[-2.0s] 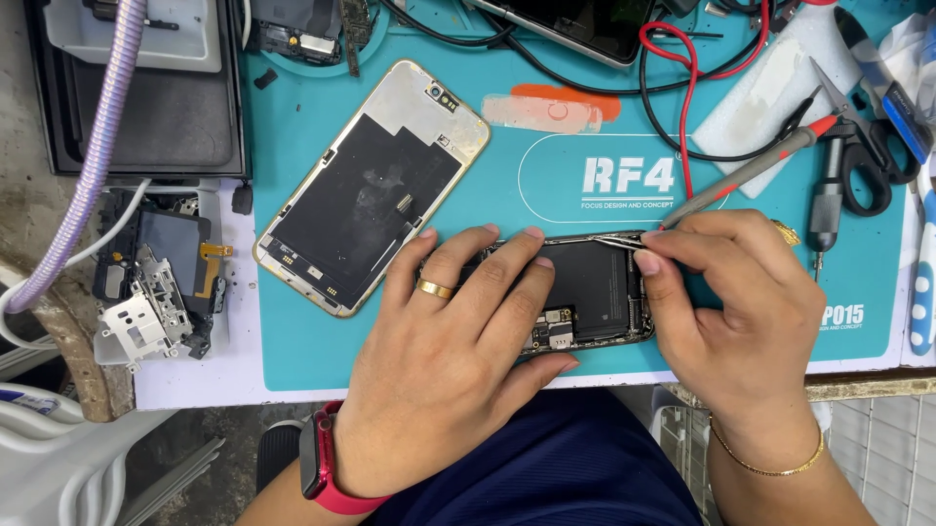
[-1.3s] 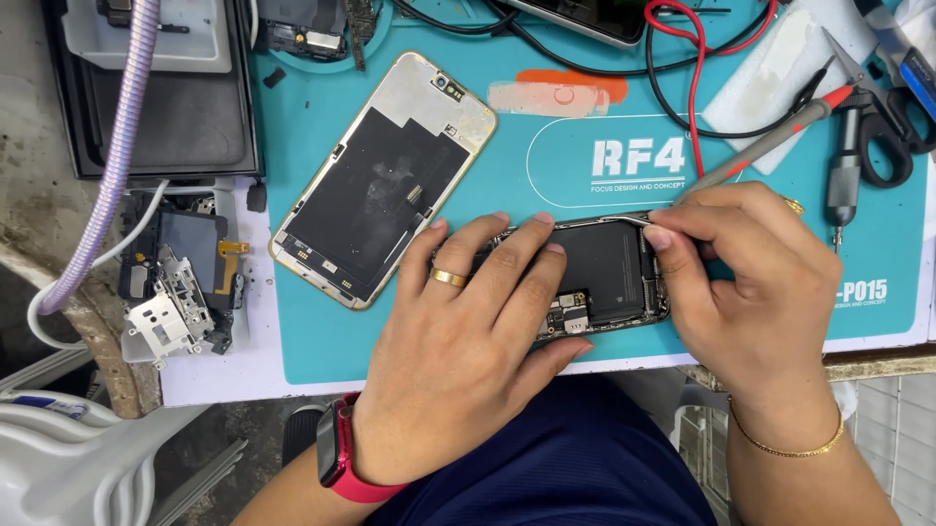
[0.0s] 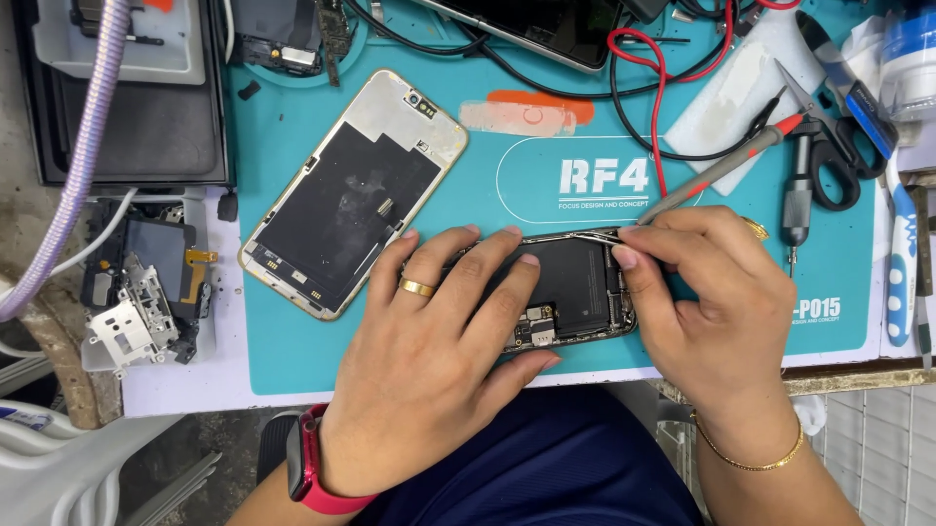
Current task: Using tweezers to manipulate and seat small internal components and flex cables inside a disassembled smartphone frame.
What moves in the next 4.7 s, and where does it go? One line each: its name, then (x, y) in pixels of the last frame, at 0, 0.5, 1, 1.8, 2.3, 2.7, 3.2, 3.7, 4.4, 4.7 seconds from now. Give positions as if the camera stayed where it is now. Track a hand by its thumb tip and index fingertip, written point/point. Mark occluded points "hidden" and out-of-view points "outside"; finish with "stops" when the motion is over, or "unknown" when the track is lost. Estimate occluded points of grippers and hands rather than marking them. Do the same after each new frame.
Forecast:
curved metal tweezers: (614, 243) (609, 238) (609, 239) (617, 242) (612, 240) (607, 238) (607, 240) (625, 263) (634, 234) (620, 241)
left hand: (558, 353)/(530, 268) (555, 351)/(524, 267) (555, 351)/(525, 268) (561, 354)/(525, 269) (558, 352)/(526, 267) (558, 352)/(527, 266) (556, 351)/(527, 266) (552, 349)/(526, 273) (551, 400)/(585, 384) (576, 462)/(612, 448)
right hand: (626, 238)/(623, 238) (620, 234)/(615, 240) (621, 233)/(616, 241) (628, 237)/(627, 238) (623, 235)/(619, 238) (622, 230)/(615, 233) (620, 232)/(615, 233) (637, 270)/(644, 255) (649, 242)/(650, 236) (636, 239)/(632, 239)

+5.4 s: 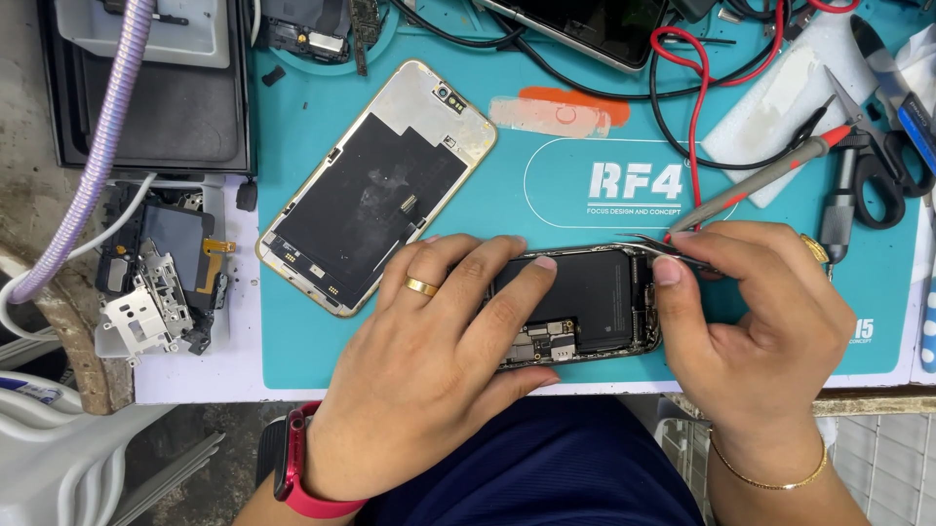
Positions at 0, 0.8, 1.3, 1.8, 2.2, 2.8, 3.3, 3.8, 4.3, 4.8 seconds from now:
curved metal tweezers: (664, 251) (643, 255) (638, 253) (632, 254) (641, 254) (634, 253) (639, 254) (639, 255) (633, 253) (640, 256)
left hand: (561, 371)/(543, 265) (566, 372)/(544, 260) (567, 368)/(541, 260) (568, 366)/(543, 258) (565, 370)/(542, 260) (566, 367)/(541, 259) (565, 366)/(540, 259) (567, 367)/(540, 258) (566, 366)/(542, 259) (581, 356)/(556, 258)
right hand: (668, 249)/(676, 247) (652, 250)/(655, 256) (645, 246)/(649, 255) (645, 248)/(645, 252) (652, 252)/(657, 254) (644, 248)/(647, 258) (651, 250)/(653, 256) (651, 248)/(653, 256) (642, 246)/(642, 257) (653, 251)/(652, 257)

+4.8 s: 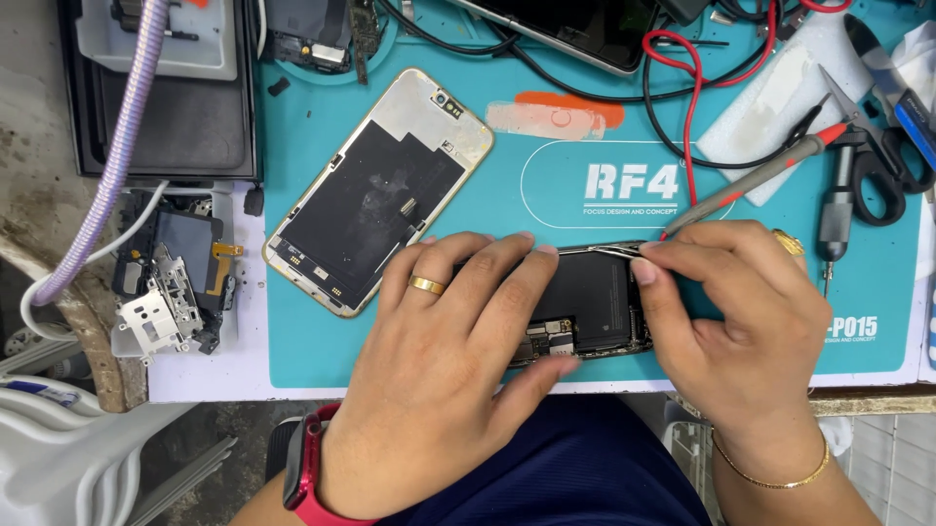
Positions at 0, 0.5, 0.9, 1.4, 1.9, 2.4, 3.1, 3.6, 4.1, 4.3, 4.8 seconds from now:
open smartphone frame with battery: (541, 305) (566, 309) (589, 311) (589, 311) (589, 311) (589, 311) (532, 306) stops
left hand: (576, 352)/(550, 256) (526, 267)/(589, 225) (562, 257)/(618, 229) (579, 242)/(607, 242) (541, 288)/(581, 268) (576, 402)/(560, 353) (558, 373)/(516, 274) stops
right hand: (647, 249)/(647, 255) (643, 252)/(638, 256) (645, 254)/(639, 260) (660, 247)/(656, 255) (656, 250)/(656, 247) (642, 254)/(642, 260) (637, 244)/(634, 252) (645, 247)/(646, 253) (641, 242)/(638, 252) (642, 242)/(637, 252) (661, 244)/(662, 239)

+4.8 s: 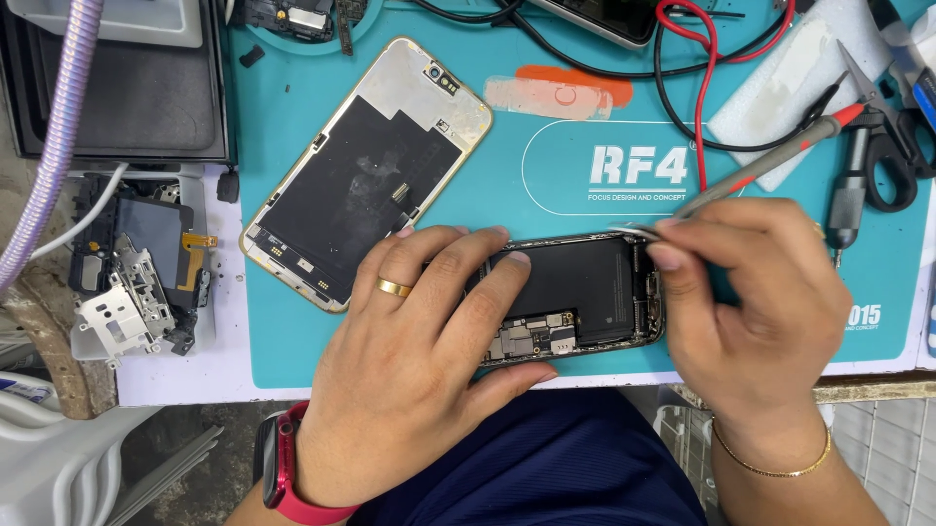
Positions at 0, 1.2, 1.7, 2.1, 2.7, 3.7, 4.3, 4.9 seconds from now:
curved metal tweezers: (651, 235) (650, 255) (638, 251) (635, 252) (633, 250) (620, 245) (636, 251) (630, 249)
right hand: (668, 234)/(668, 230) (671, 253)/(665, 246) (664, 249)/(649, 247) (669, 252)/(643, 254) (667, 247)/(639, 254) (668, 242)/(626, 252) (664, 251)/(645, 251) (664, 246)/(638, 254)

